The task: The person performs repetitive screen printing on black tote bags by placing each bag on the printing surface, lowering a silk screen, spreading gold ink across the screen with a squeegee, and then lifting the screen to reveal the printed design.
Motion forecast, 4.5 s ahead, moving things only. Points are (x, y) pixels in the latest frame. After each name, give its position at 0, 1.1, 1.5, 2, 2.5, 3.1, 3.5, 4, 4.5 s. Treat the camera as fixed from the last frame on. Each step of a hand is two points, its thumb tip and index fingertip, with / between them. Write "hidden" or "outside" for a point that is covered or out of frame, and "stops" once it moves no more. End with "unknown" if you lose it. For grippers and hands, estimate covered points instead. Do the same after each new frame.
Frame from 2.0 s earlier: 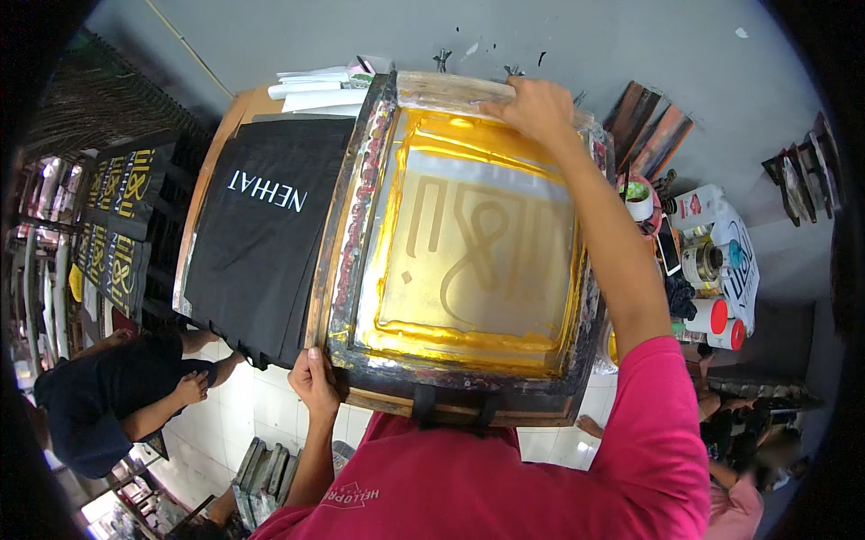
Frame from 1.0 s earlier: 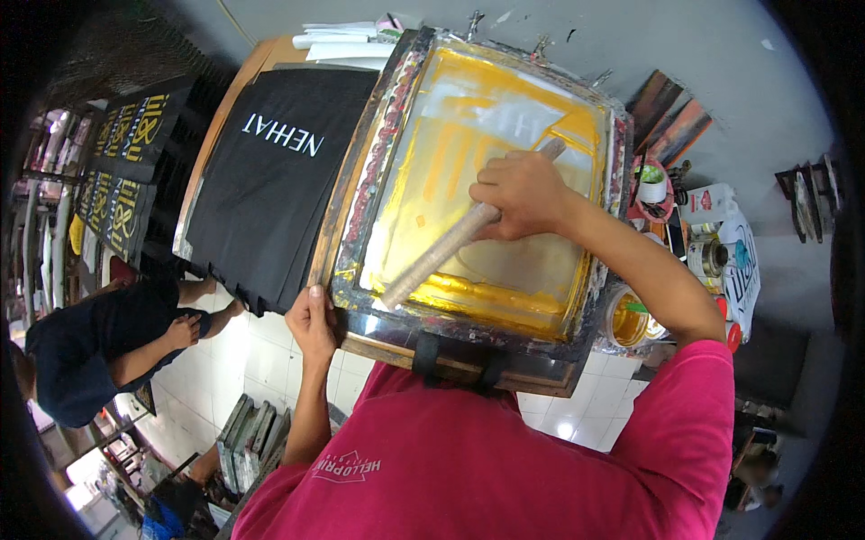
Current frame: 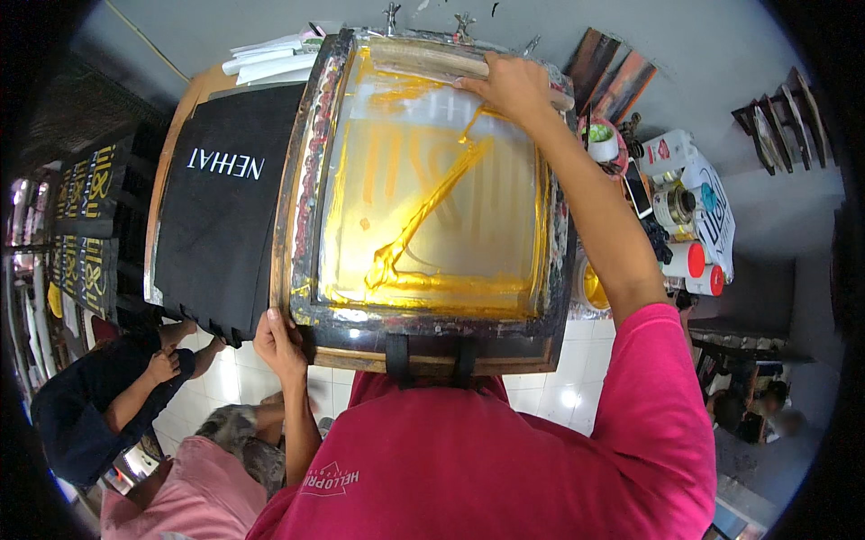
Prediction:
wooden squeegee: (466, 70) (514, 203) (462, 185) (429, 216) (433, 268) (441, 74) (440, 86) (430, 153) (420, 286)
left hand: (269, 310)/(290, 328) (283, 306)/(302, 321) (279, 305)/(298, 318) (258, 309)/(283, 321) (255, 299)/(281, 313) (342, 141)/(332, 134) (387, 90)/(382, 68) (375, 158)/(370, 136) (351, 295)/(350, 272)
right hand: (459, 85)/(493, 72) (506, 207)/(539, 216) (461, 190)/(492, 192) (461, 250)/(476, 231) (458, 287)/(458, 269) (473, 93)/(483, 74) (475, 110)/(516, 101) (471, 178)/(517, 162) (463, 300)/(507, 285)

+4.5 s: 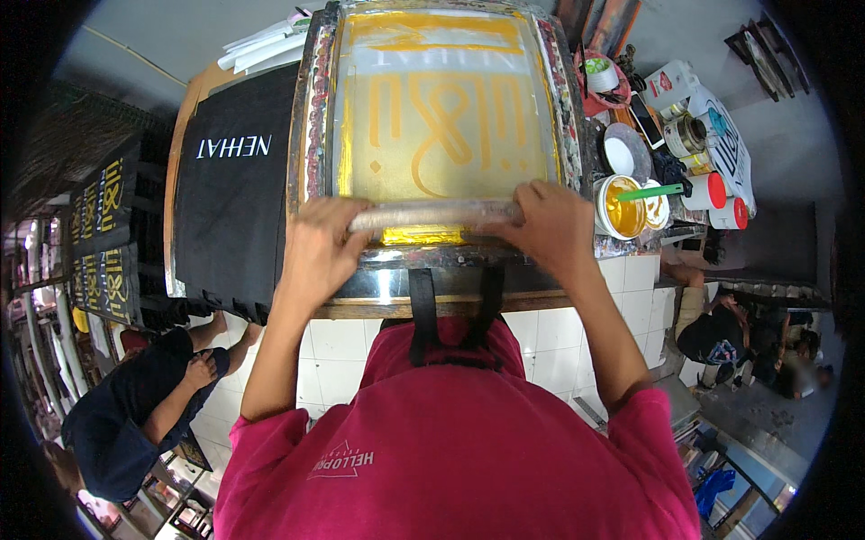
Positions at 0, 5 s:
silk screen frame: (446, 124) outside
left hand: (368, 233)/(365, 210) outside

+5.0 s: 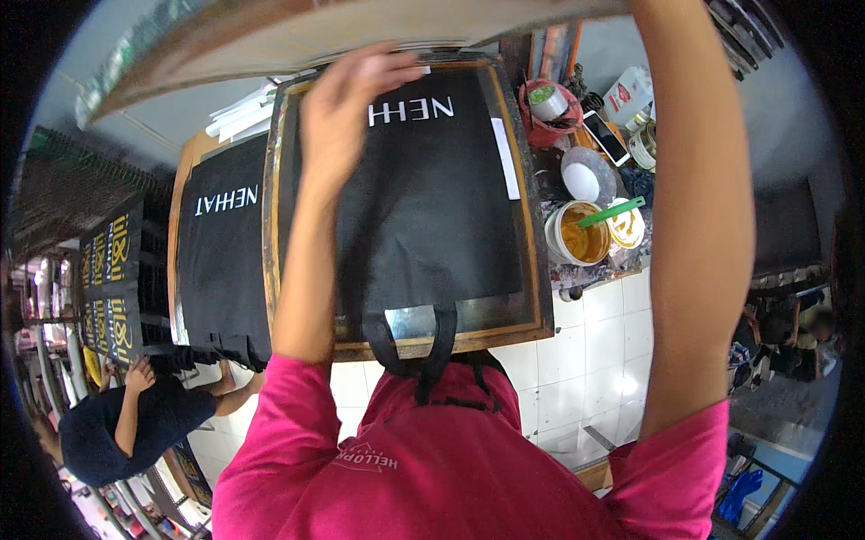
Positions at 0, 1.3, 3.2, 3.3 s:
wooden squeegee: hidden (371, 197) (377, 277) (380, 284)
silk screen frame: (351, 30) (367, 191) stops
left hand: (369, 67)/(380, 50) (356, 326)/(360, 345) (331, 293)/(325, 273) (333, 306)/(325, 282)
right hand: outside (406, 196)/(406, 178) (428, 270)/(452, 250) (432, 278)/(452, 259)

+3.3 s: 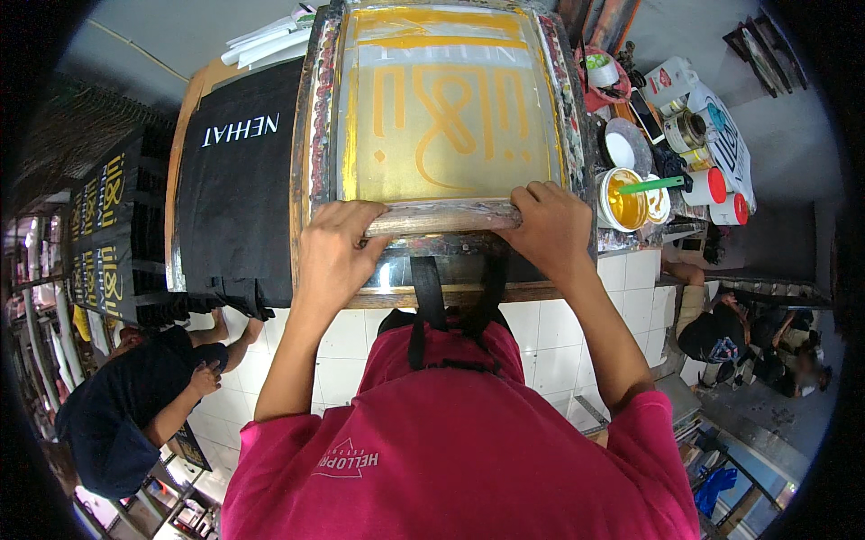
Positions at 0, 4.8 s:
black tote bag: (236, 182) (456, 151)
left hand: (387, 237)/(382, 208) (543, 94)/(504, 33)

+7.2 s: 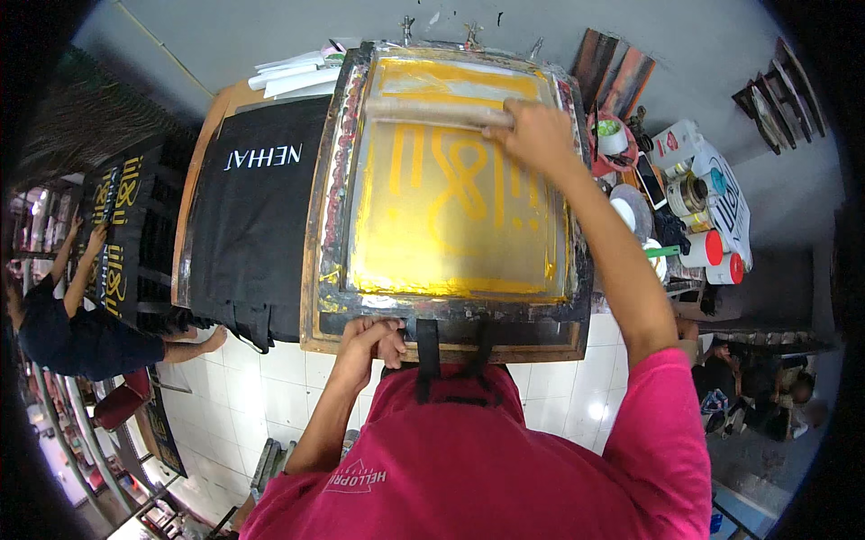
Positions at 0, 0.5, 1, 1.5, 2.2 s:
wooden squeegee: (457, 116) (462, 83) (451, 131) (444, 248) (448, 281)
left hand: (388, 323)/(399, 335) (392, 190)/(396, 178) (404, 137)/(395, 118) (385, 258)/(380, 234) (364, 316)/(278, 269)
right hand: (490, 139)/(510, 114) (480, 104)/(514, 86) (483, 151)/(521, 133) (487, 258)/(523, 244) (527, 288)/(537, 273)

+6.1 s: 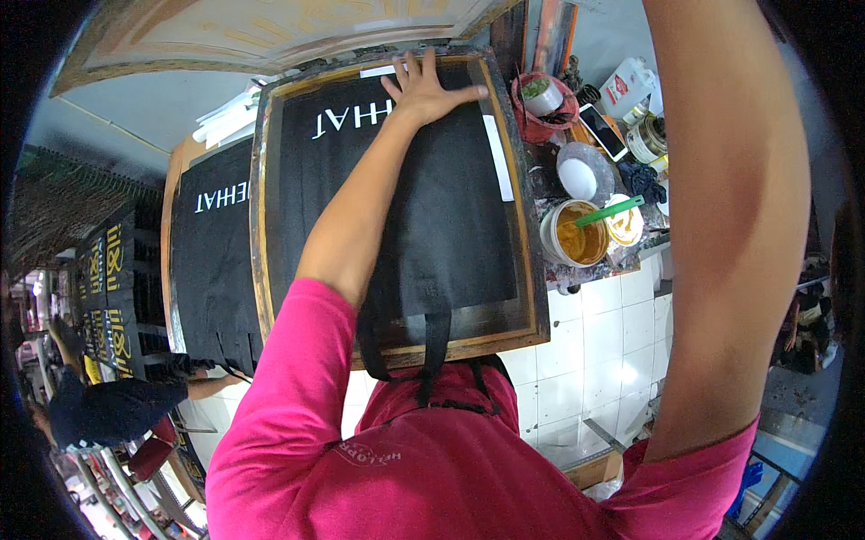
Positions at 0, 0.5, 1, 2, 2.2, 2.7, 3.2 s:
wooden squeegee: hidden (367, 222) (381, 282) (374, 78) (353, 100) (367, 157) (379, 288)
silk screen frame: hidden (380, 170) (391, 178) (388, 187) stops
black tote bag: (408, 205) (396, 328) stops
left hand: (486, 100)/(428, 49) (323, 318)/(335, 331) (350, 323)/(356, 344) (316, 272)/(328, 269) (307, 120)/(301, 103) (325, 175)/(317, 156) (329, 307)/(325, 283)

